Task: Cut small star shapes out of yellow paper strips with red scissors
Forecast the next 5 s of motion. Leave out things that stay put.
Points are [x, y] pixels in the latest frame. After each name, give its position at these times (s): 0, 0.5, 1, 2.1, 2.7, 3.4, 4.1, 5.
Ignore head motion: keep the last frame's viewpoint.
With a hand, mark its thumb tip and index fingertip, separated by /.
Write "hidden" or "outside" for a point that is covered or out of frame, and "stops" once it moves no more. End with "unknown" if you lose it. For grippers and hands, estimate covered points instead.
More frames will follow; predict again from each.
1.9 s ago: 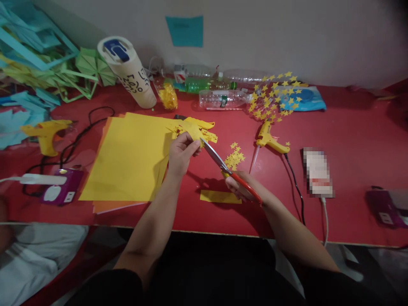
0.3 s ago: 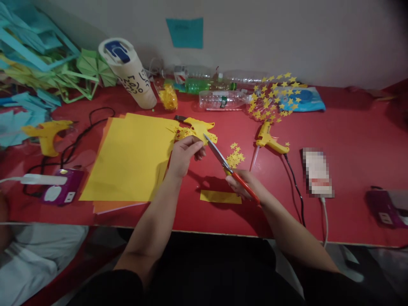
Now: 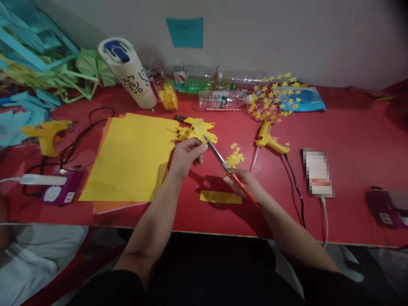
long yellow paper strip: [200, 129] [203, 126] [207, 136] [211, 136] [215, 142] [215, 144] [216, 148] [211, 144]
left hand: [207, 144]/[203, 150] [196, 140]/[193, 141] [196, 142]/[192, 145] [201, 145]/[199, 149] [199, 145]/[198, 148] [199, 147]/[197, 151] [198, 149]/[195, 154] [195, 144]/[192, 145]

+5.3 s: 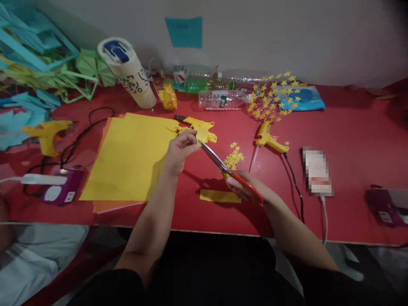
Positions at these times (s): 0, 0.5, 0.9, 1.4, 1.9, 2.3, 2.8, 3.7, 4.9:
red-handled scissors: [229, 172] [228, 172] [229, 173] [228, 173] [228, 173] [230, 169] [240, 155] [249, 155] [253, 153]
long yellow paper strip: [203, 133] [201, 137] [201, 137] [200, 139] [200, 139] [214, 149] stops
small yellow paper star: hidden hidden hidden hidden [198, 148] [199, 152] [222, 169] [227, 166] [242, 180]
left hand: [199, 146]/[194, 147] [199, 147]/[195, 147] [199, 147]/[194, 148] [199, 149]/[194, 149] [198, 149]/[194, 149] [200, 152]/[196, 150] [220, 173]/[218, 174] [230, 166]/[226, 170] [242, 189]/[234, 197]
right hand: [219, 181]/[234, 187] [221, 181]/[233, 189] [219, 183]/[233, 189] [221, 183]/[233, 191] [220, 184]/[234, 189] [221, 177]/[231, 187] [221, 171]/[227, 171] [226, 164]/[232, 168] [237, 152]/[242, 171]

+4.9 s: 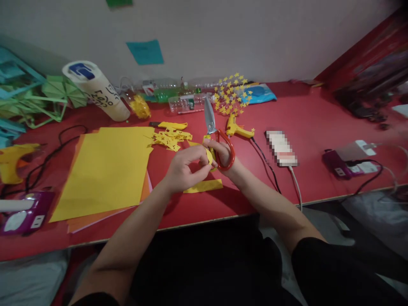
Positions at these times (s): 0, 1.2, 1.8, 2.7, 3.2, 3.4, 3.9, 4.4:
red-handled scissors: [215, 136] [209, 146] [208, 162] stops
long yellow paper strip: [194, 145] [171, 119] [176, 112] [174, 117] [174, 125] [174, 125] [175, 127] [176, 128]
left hand: [209, 165]/[202, 173] [175, 142]/[175, 146] [175, 142]/[176, 149] [178, 144]/[175, 154] stops
right hand: [202, 137]/[211, 154] [199, 161]/[213, 159] [198, 173]/[215, 173] stops

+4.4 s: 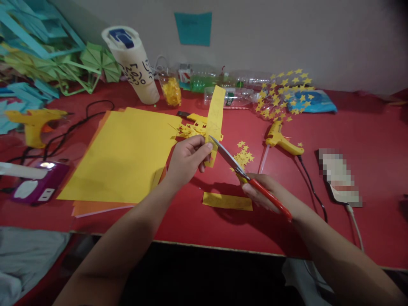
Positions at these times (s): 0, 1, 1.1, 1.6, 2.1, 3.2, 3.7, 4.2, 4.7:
long yellow paper strip: [215, 122] [208, 129] [206, 127] [206, 127] [205, 127] [210, 125] [231, 119] [234, 144] [231, 145]
left hand: [212, 144]/[206, 156] [211, 147]/[203, 158] [212, 146]/[203, 158] [212, 145]/[206, 156] [211, 145]/[207, 155] [209, 145]/[202, 155] [211, 144]/[208, 145] [205, 137]/[204, 141] [204, 140]/[203, 146]
right hand: [234, 189]/[253, 194] [238, 188]/[251, 195] [239, 185]/[247, 195] [237, 186]/[245, 196] [234, 184]/[245, 196] [232, 189]/[249, 196] [232, 186]/[248, 194] [230, 188]/[248, 195] [233, 190]/[248, 197]

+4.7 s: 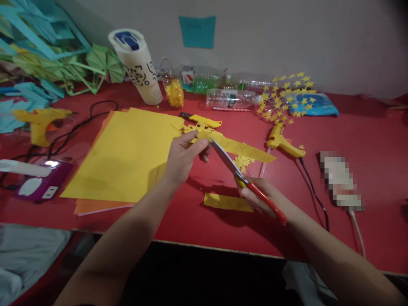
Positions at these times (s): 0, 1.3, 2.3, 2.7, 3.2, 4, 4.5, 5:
long yellow paper strip: [233, 146] [228, 146] [218, 132] [219, 131] [217, 134] [237, 131] [238, 141] [211, 142]
left hand: [207, 140]/[206, 147] [206, 138]/[205, 148] [209, 145]/[207, 156] [211, 145]/[208, 158] [210, 146]/[207, 158] [207, 141]/[202, 144] [217, 142]/[211, 150] [206, 135]/[206, 141]

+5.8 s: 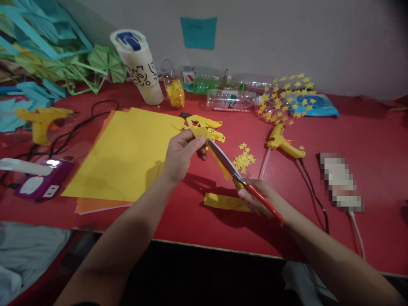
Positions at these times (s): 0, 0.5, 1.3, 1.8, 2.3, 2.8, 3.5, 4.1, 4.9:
long yellow paper strip: [214, 150] [210, 148] [209, 147] [210, 148] [209, 148] [210, 149] [223, 148] stops
left hand: [203, 137]/[205, 145] [203, 137]/[201, 145] [203, 140]/[202, 147] [203, 140]/[199, 149] [204, 141]/[199, 150] [204, 141]/[199, 149] [208, 144]/[208, 150] [211, 149]/[210, 153] [211, 147]/[209, 153]

